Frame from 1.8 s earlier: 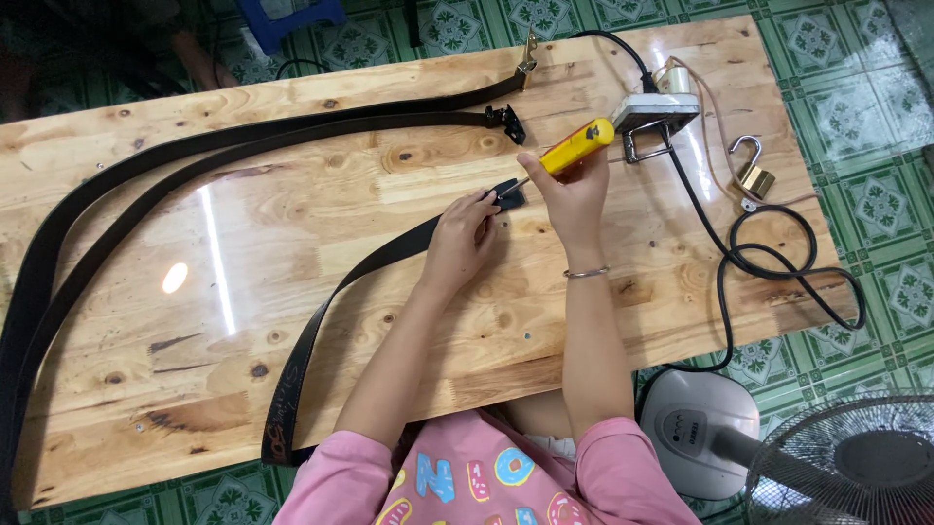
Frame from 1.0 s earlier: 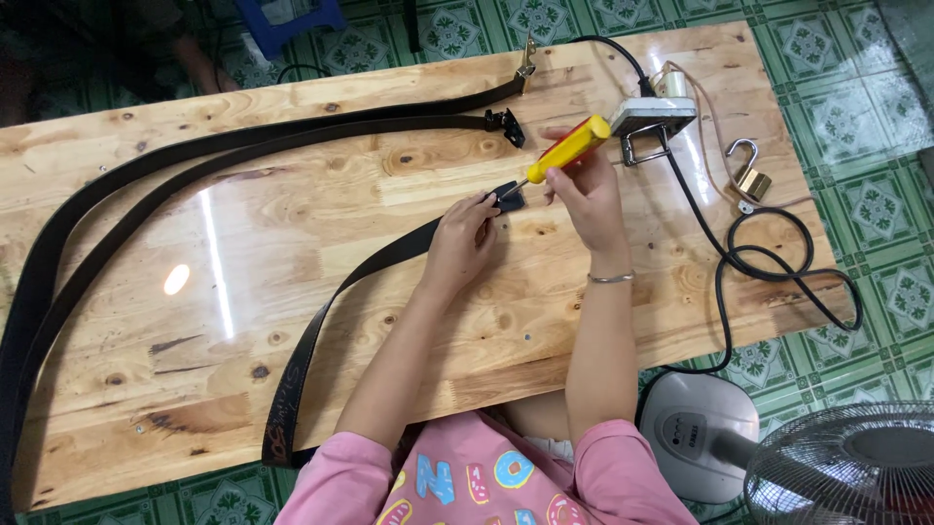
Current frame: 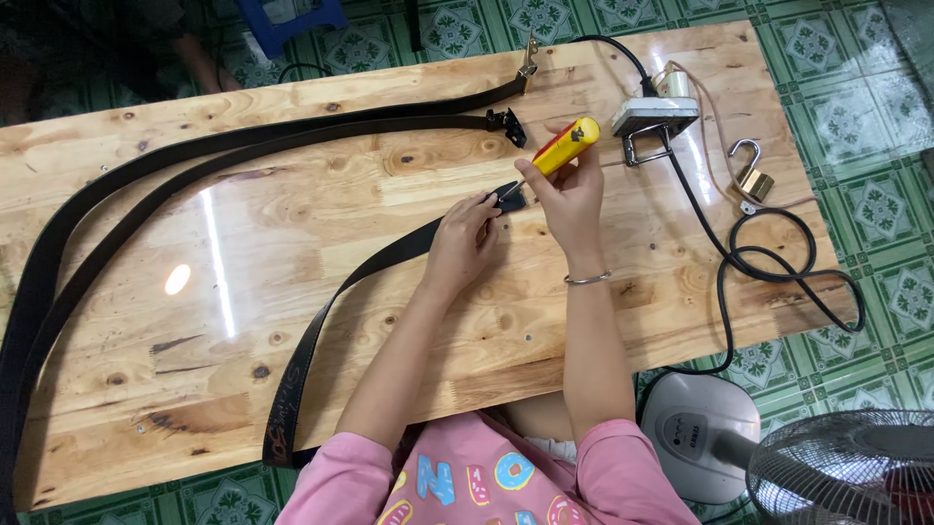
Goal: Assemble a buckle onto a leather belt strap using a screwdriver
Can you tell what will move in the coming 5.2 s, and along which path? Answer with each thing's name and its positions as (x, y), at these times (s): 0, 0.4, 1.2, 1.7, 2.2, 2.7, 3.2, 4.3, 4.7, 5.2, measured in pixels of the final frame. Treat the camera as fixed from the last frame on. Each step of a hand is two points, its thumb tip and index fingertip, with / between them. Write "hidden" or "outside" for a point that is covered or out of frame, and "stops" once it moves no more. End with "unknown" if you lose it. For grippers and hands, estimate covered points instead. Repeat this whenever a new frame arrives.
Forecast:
right hand: (522, 163)/(550, 136) (522, 164)/(545, 136) (528, 158)/(573, 130) (526, 157)/(573, 137) (533, 166)/(555, 131) (538, 170)/(543, 146) (548, 173)/(545, 132) (536, 180)/(539, 144) (538, 172)/(544, 131) (524, 163)/(552, 137)

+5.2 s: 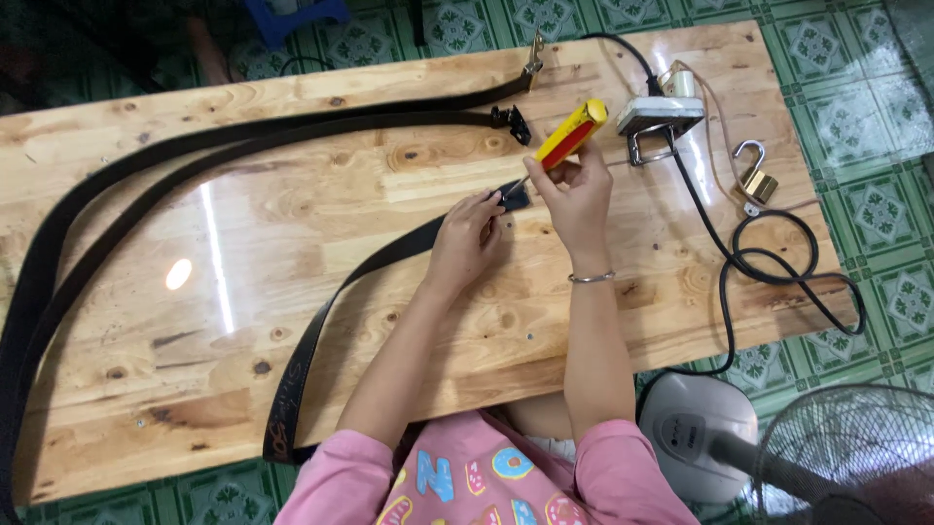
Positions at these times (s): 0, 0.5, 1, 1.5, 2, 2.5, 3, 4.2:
yellow and red screwdriver: (559, 146) (548, 153) (538, 161) (552, 144) (558, 150) (546, 144) stops
right hand: (528, 165)/(556, 139) (515, 175)/(525, 150) (504, 179)/(528, 151) (521, 161)/(550, 149) (530, 162)/(547, 134) (521, 162)/(524, 144) (522, 159)/(517, 161) (516, 163)/(536, 141)

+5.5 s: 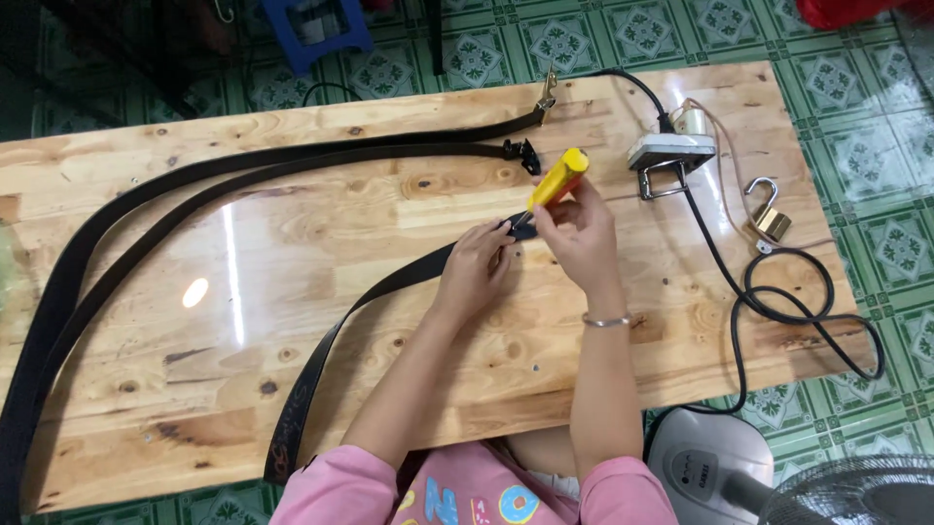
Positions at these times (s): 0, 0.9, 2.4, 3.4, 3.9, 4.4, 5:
yellow and red screwdriver: (552, 185) (578, 194) (567, 185) (619, 289) (636, 281) stops
silver rectangular pin buckle: (661, 181) (661, 181) (661, 181) (661, 181) (661, 181) (664, 179) (578, 219)
black leather belt strap with lettering: (358, 303) (371, 288) (360, 300) (350, 304) (346, 313) (352, 308) (341, 306)
left hand: (507, 250)/(512, 241) (510, 246)/(516, 235) (505, 249)/(511, 240) (502, 255)/(511, 243) (499, 244)/(500, 219) (506, 248)/(506, 217) (516, 254)/(498, 221)
right hand: (530, 208)/(547, 176) (541, 186)/(563, 168) (543, 201)/(550, 171) (624, 305)/(615, 285) (639, 305)/(633, 263) (653, 203)/(654, 177) (584, 209)/(601, 193)

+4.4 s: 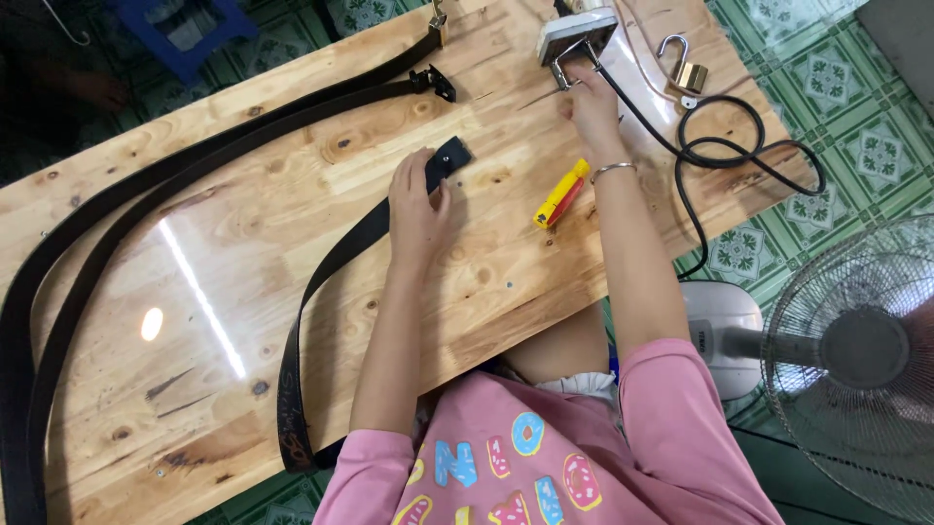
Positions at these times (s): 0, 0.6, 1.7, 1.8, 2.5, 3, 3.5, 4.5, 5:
yellow and red screwdriver: (572, 182) (572, 182) (572, 182) (572, 182) (572, 182) (571, 184) (556, 94) (507, 133) (455, 115)
silver rectangular pin buckle: (575, 66) (496, 125) (520, 131) (524, 129) (495, 152) (482, 154) stops
left hand: (442, 181)/(432, 150) (455, 185)/(426, 158) (473, 188)/(451, 156) (473, 189)/(451, 156) (458, 182)/(440, 162) (456, 188)/(440, 166) (455, 192)/(430, 171) (449, 184)/(433, 174) (451, 186)/(432, 172)
right hand: (572, 95)/(566, 68) (499, 114)/(511, 92) (545, 117)/(532, 99) (549, 118)/(537, 98) (498, 138)/(494, 129) (575, 203)/(552, 191) (524, 110)/(529, 95) (507, 127)/(510, 107) (433, 121)/(448, 110)

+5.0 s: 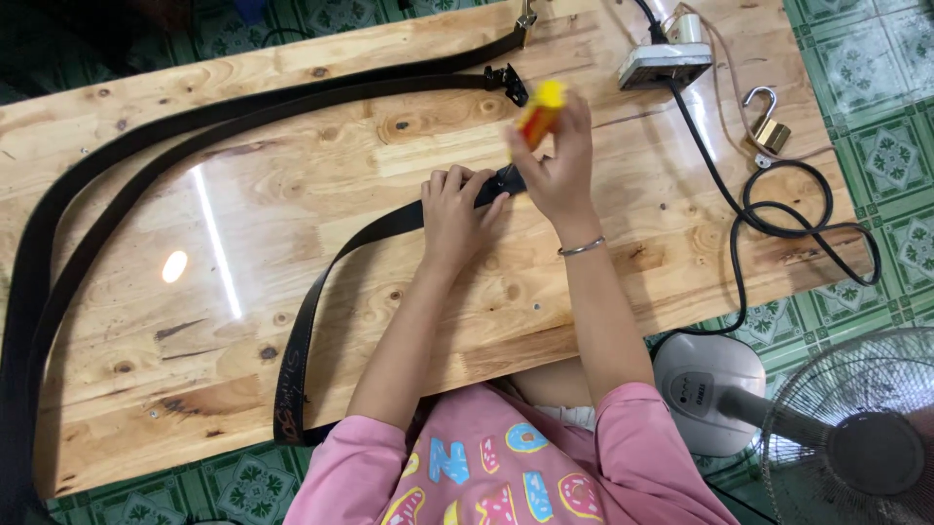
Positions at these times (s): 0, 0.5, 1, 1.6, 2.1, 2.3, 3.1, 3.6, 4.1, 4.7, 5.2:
yellow and red screwdriver: (534, 125) (534, 123) (534, 128) (552, 114) (550, 123) (537, 125) (551, 115) (555, 124) (564, 110) (563, 126) (547, 122)
right hand: (515, 129)/(531, 120) (529, 131)/(541, 103) (516, 140)/(540, 105) (523, 124)/(538, 95) (514, 133)/(544, 91) (509, 142)/(543, 104) (531, 128)/(559, 93) (516, 130)/(551, 94) (533, 123)/(555, 84) (528, 123)/(565, 84) (527, 131)/(547, 93)

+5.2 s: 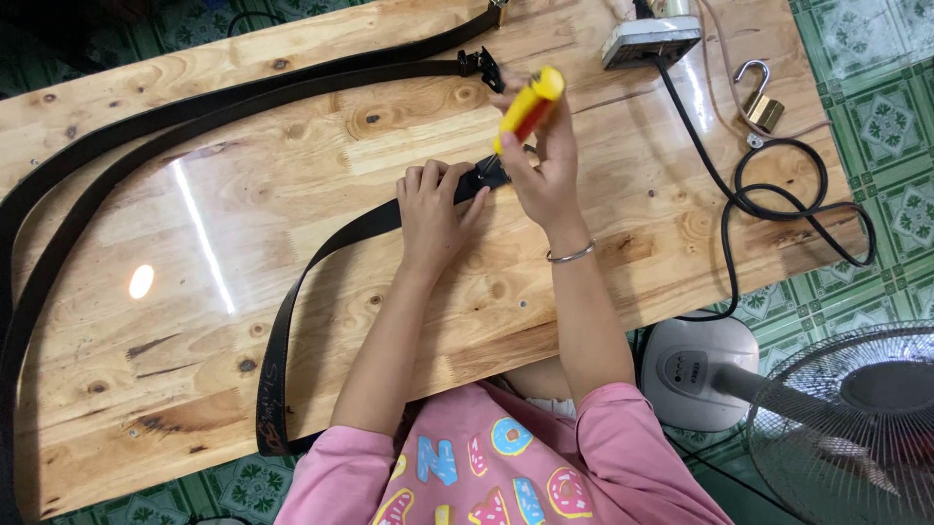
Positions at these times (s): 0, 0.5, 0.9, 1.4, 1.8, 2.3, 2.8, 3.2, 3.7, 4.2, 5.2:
yellow and red screwdriver: (521, 120) (525, 107) (526, 105) (527, 107) (523, 103) (525, 103) (526, 102) (537, 102) (544, 108) (554, 94) (508, 169)
right hand: (502, 128)/(521, 86) (507, 120)/(539, 76) (506, 123)/(524, 98) (500, 128)/(519, 90) (497, 124)/(525, 87) (500, 126)/(519, 87) (500, 125)/(517, 80) (508, 124)/(517, 89) (510, 128)/(532, 86) (533, 109)/(564, 62) (476, 185)/(491, 170)

